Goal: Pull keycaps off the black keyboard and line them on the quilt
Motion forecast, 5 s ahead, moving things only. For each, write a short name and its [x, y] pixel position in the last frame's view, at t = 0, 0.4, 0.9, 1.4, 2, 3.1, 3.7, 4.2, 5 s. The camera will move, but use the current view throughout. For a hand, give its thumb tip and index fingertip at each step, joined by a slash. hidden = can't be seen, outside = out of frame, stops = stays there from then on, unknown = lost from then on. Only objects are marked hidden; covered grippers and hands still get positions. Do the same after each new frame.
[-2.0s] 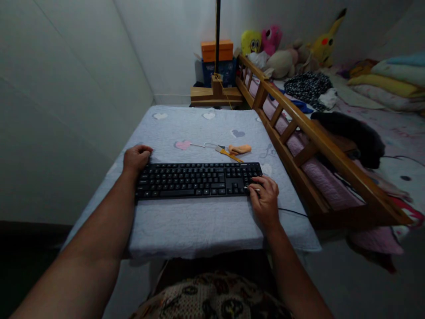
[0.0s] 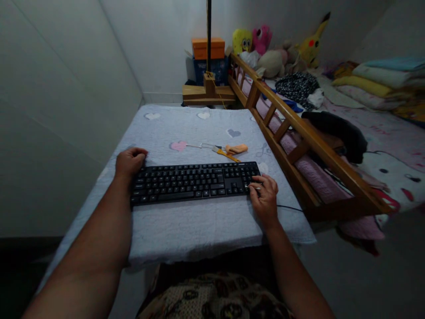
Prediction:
thin cotton swab: [254, 186] [253, 188] [252, 188] [257, 186] [262, 185] [261, 189] [254, 191] [262, 190] [263, 186]
right hand: [252, 187]/[247, 188] [251, 189]/[247, 190] [250, 188]/[246, 189] [255, 186]/[251, 186] [261, 185]/[257, 186] [261, 188]/[257, 191] [253, 190]/[249, 192] [261, 188]/[257, 191] [261, 185]/[258, 186]

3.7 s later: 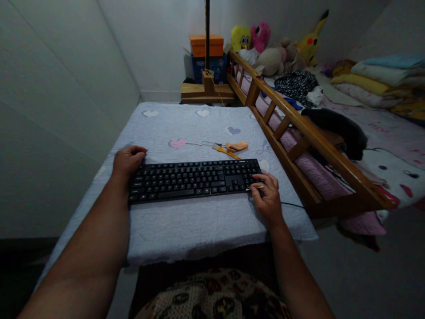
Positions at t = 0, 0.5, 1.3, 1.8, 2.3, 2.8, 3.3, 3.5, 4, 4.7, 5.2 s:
thin cotton swab: [255, 188] [263, 187] [264, 183] [266, 182] [268, 182] [264, 183] [268, 182] [267, 182] [264, 182] [269, 181] [271, 183]
right hand: [254, 188]/[250, 189] [262, 185]/[258, 188] [262, 182]/[259, 184] [265, 182]/[261, 183] [266, 181]/[263, 182] [263, 182]/[259, 183] [266, 181]/[263, 183] [267, 181]/[263, 183] [262, 183]/[258, 183] [268, 181]/[264, 182] [269, 183]/[265, 186]

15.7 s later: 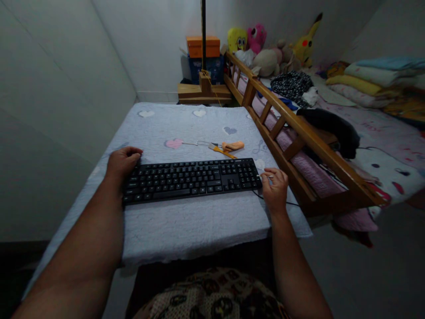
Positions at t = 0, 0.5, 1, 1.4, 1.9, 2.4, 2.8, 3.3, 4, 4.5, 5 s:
thin cotton swab: [266, 176] [267, 177] [263, 177] [267, 177] [269, 179] [271, 180] [273, 182] [268, 183] [266, 183] [264, 179] [262, 173]
right hand: [264, 175]/[260, 177] [265, 176]/[261, 176] [261, 176]/[257, 177] [266, 175]/[262, 177] [267, 177]/[264, 179] [269, 179]/[265, 181] [271, 181]/[266, 184] [266, 182]/[263, 185] [265, 180]/[261, 184] [263, 178]/[260, 181] [260, 173]/[257, 175]

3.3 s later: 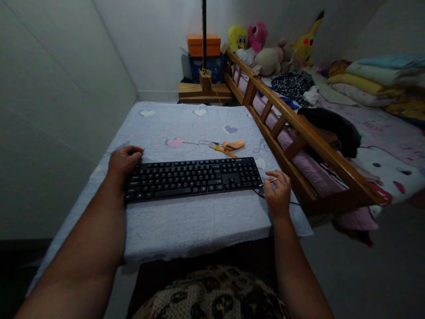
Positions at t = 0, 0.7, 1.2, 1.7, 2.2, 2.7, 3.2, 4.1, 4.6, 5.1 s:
thin cotton swab: [269, 182] [267, 182] [265, 178] [262, 172] [263, 174] [261, 173] [258, 174] stops
right hand: [267, 181]/[264, 184] [265, 179]/[262, 182] [263, 177]/[260, 179] [260, 172]/[258, 174] [261, 173]/[257, 175] [259, 173]/[255, 175] stops

